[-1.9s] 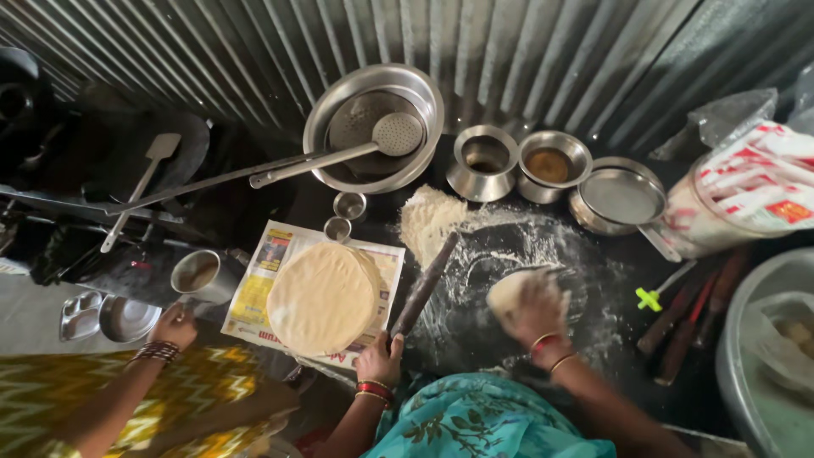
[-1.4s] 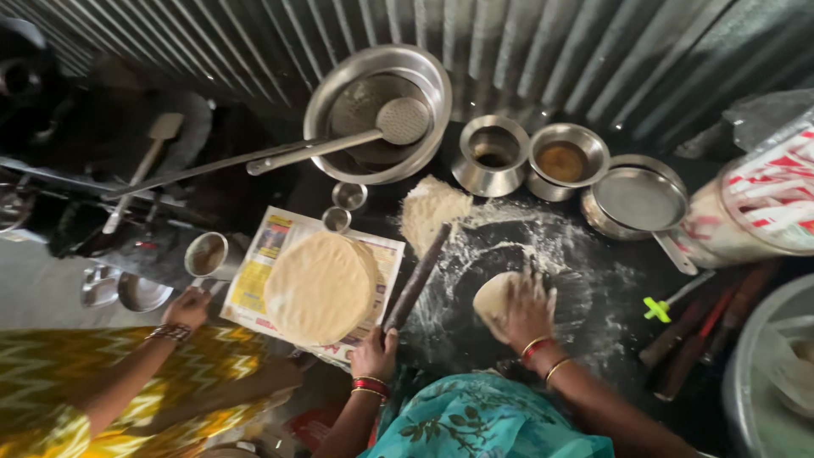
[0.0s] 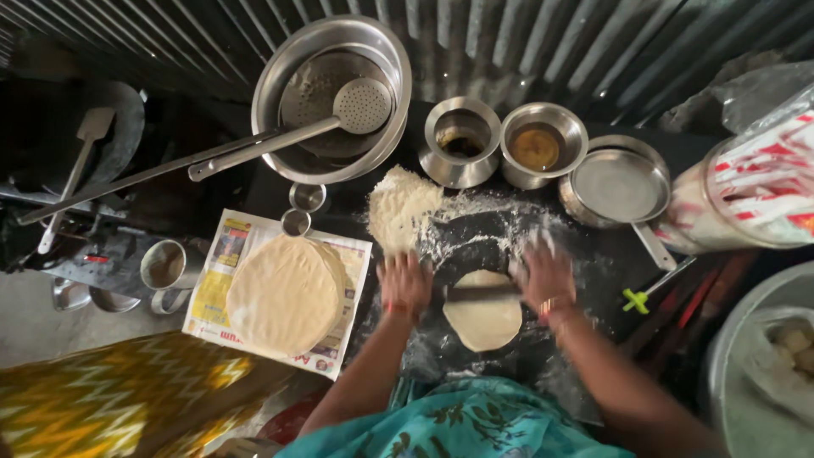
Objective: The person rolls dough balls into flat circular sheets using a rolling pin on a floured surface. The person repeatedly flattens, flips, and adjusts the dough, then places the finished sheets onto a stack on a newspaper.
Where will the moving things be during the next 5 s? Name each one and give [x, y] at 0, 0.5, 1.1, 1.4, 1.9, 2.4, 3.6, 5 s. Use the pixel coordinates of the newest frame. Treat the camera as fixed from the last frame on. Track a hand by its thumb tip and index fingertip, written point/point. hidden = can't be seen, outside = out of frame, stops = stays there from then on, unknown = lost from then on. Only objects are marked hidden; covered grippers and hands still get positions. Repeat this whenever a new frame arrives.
dark wooden rolling pin: [477, 293] [473, 274] [441, 295] [382, 273] [389, 269] [392, 267] [482, 302] [435, 271]
single flattened dough sheet: [483, 310] [481, 300] [485, 302] [485, 302] [487, 307] [547, 223] [484, 321] [492, 309]
left hand: [429, 269]/[414, 256] [417, 252]/[405, 245] [424, 324]/[419, 310] [368, 326]/[352, 315] [372, 319]/[356, 305] [373, 319]/[359, 307] [444, 257]/[431, 239] [407, 318]/[399, 315]
right hand: [514, 269]/[524, 242] [504, 238]/[515, 209] [511, 243]/[556, 229] [420, 268]/[417, 235] [488, 277]/[494, 263] [547, 216]/[552, 216] [532, 275]/[542, 282] [505, 261]/[515, 248]

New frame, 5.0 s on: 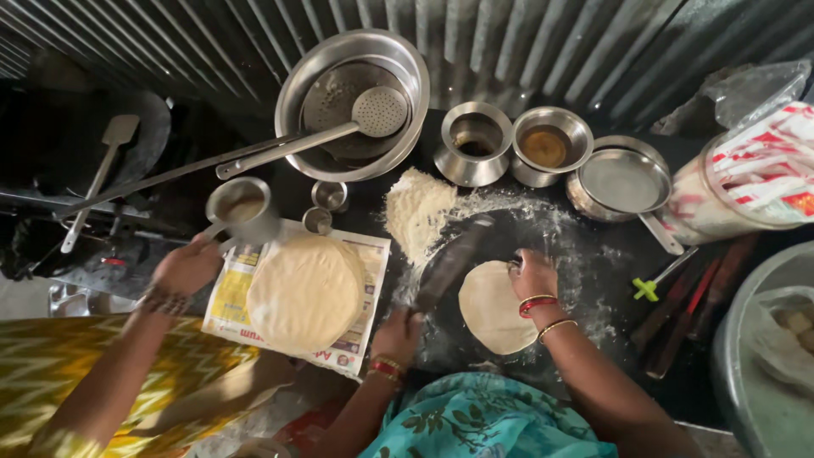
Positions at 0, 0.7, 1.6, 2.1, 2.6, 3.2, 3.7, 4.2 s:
dark wooden rolling pin: [444, 271] [467, 301] [499, 313] [509, 347] [399, 266] [399, 264] [398, 266] [432, 283]
single flattened dough sheet: [500, 307] [501, 321] [506, 318] [510, 310] [516, 303] [514, 303] [516, 286] [501, 286]
left hand: [418, 316]/[409, 315] [431, 342]/[422, 333] [460, 291]/[442, 278] [472, 361]/[461, 336] [393, 320]/[385, 321] [387, 316]/[376, 314] [387, 319]/[377, 321] [423, 327]/[411, 328]
right hand: [510, 261]/[520, 249] [528, 339]/[546, 319] [536, 300]/[549, 271] [547, 353]/[557, 318] [422, 371]/[413, 327] [500, 260]/[524, 234] [526, 242]/[532, 235] [488, 287]/[511, 252]

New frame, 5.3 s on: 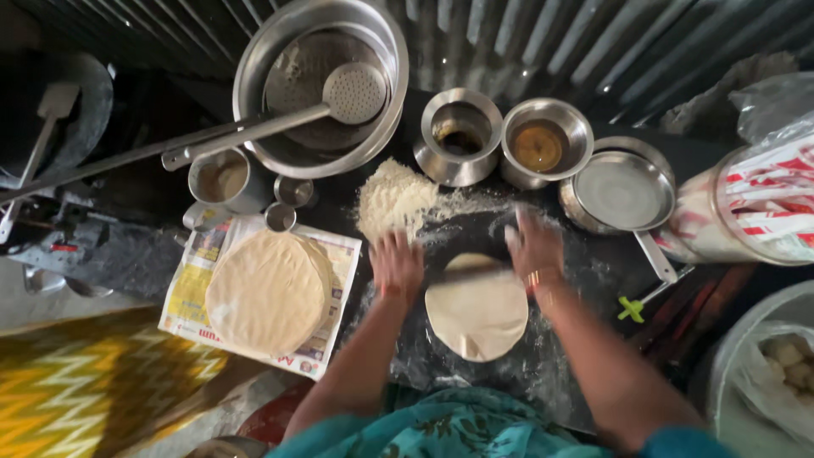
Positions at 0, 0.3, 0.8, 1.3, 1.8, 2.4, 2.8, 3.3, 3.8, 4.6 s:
dark wooden rolling pin: [467, 272] [474, 319] [465, 272] [448, 276] [397, 262] [471, 354] [480, 306] [476, 275] [470, 262] [399, 273]
single flattened dough sheet: [477, 308] [476, 309] [477, 295] [479, 293] [487, 284] [477, 326] [477, 327] [478, 320] [480, 316] [481, 308]
left hand: [418, 243]/[401, 235] [434, 316]/[420, 298] [425, 260]/[406, 246] [424, 314]/[412, 305] [380, 313]/[365, 308] [434, 358]/[433, 333] [442, 276]/[423, 254] [432, 244]/[415, 230] [424, 231]/[408, 224] [392, 314]/[380, 308]
right hand: [508, 239]/[519, 214] [515, 304]/[526, 270] [505, 253]/[514, 219] [512, 237]/[521, 219] [498, 226]/[504, 219] [514, 360]/[532, 336] [524, 287]/[543, 256] [517, 245]/[529, 215] [509, 224]/[520, 195] [509, 245]/[506, 241]

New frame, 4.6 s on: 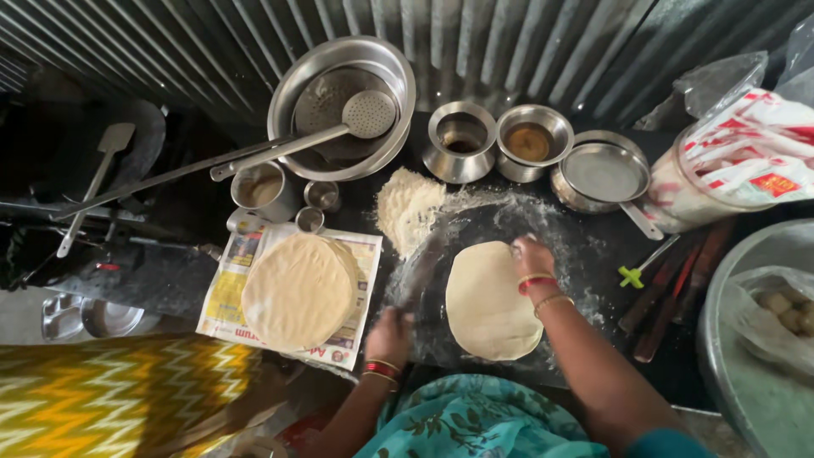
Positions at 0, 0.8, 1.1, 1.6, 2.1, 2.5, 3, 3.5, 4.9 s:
dark wooden rolling pin: [413, 277] [412, 283] [488, 345] [498, 298] [488, 276] [489, 333] [486, 330] [469, 292] [368, 262]
single flattened dough sheet: [493, 300] [497, 308] [489, 324] [490, 321] [491, 315] [491, 316] [492, 312] [490, 304] [490, 291]
left hand: [410, 316]/[398, 313] [404, 322]/[393, 322] [448, 368]/[441, 350] [463, 260]/[454, 229] [447, 241]/[429, 213] [452, 337]/[436, 299] [448, 339]/[430, 305] [436, 295]/[411, 267] [356, 304]/[356, 305]
right hand: [512, 241]/[509, 239] [546, 302]/[543, 289] [545, 349]/[555, 338] [547, 282]/[559, 261] [531, 247]/[544, 219] [530, 329]/[543, 291] [523, 328]/[542, 291] [496, 262]/[501, 228] [525, 285]/[521, 250]

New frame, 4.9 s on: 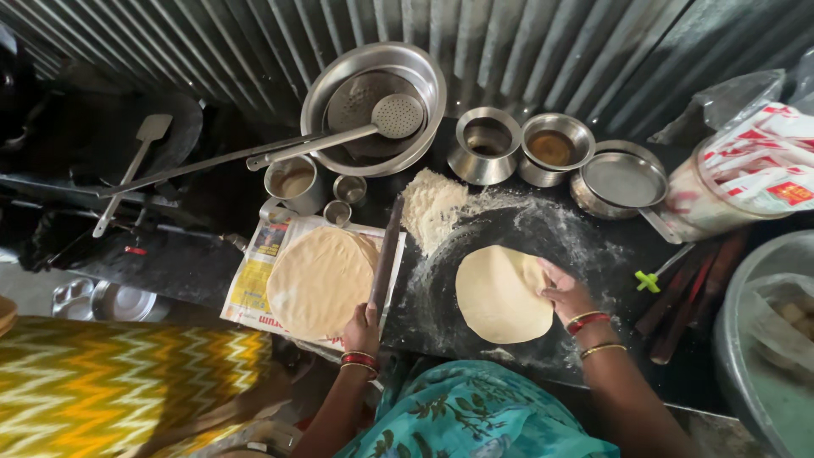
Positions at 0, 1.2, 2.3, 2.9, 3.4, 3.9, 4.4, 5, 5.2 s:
dark wooden rolling pin: [384, 261] [392, 258] [391, 258] [389, 260] [411, 267] [505, 297] [500, 353] [501, 356] [502, 298]
single flattened dough sheet: [504, 294] [472, 310] [501, 318] [509, 315] [509, 315] [506, 322] stops
left hand: [371, 301]/[370, 303] [378, 300]/[378, 303] [374, 301]/[375, 306] [373, 302]/[373, 306] [390, 310]/[382, 309] [466, 305]/[465, 287] [463, 328]/[464, 297] [464, 338]/[461, 298] [462, 254]/[450, 225]
right hand: [538, 290]/[534, 256] [505, 356]/[498, 343] [550, 308]/[548, 294] [441, 347]/[449, 305] [484, 357]/[502, 318] [548, 296]/[576, 272] [541, 373]/[567, 358] [542, 365]/[560, 332] [550, 273]/[570, 249]

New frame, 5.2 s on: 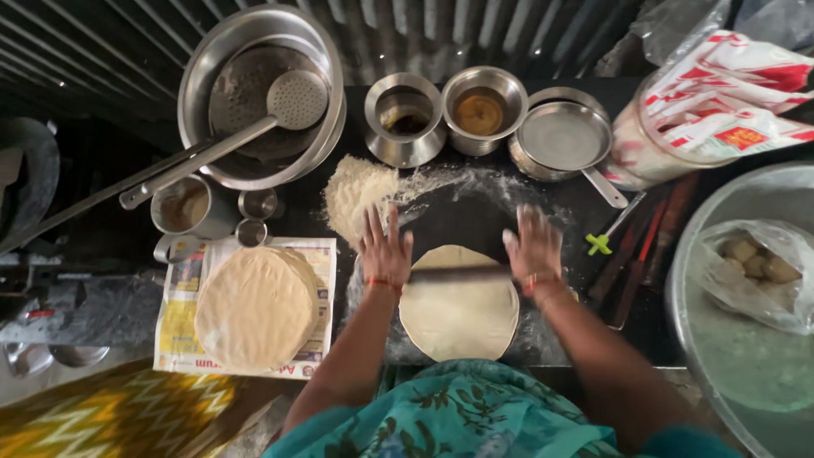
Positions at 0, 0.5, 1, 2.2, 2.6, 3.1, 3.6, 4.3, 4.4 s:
dark wooden rolling pin: [458, 274] [455, 305] [461, 320] [347, 253] [351, 246] [357, 243] [363, 247] [453, 261] [463, 281]
single flattened dough sheet: [459, 303] [458, 302] [456, 300] [463, 295] [439, 328] [445, 279] [464, 285] [461, 291] [460, 293]
left hand: [409, 235]/[391, 206] [416, 308]/[397, 270] [429, 342]/[412, 306] [351, 311]/[339, 308] [352, 300]/[342, 298] [355, 297]/[347, 296] [359, 302]/[346, 297] [413, 284]/[412, 260] [411, 304]/[413, 280]
right hand: [505, 237]/[522, 208] [495, 283]/[503, 247] [495, 303]/[499, 265] [463, 253]/[440, 245] [469, 331]/[422, 301] [489, 301]/[495, 257] [456, 293]/[474, 254] [494, 252]/[509, 225] [502, 285]/[519, 259]

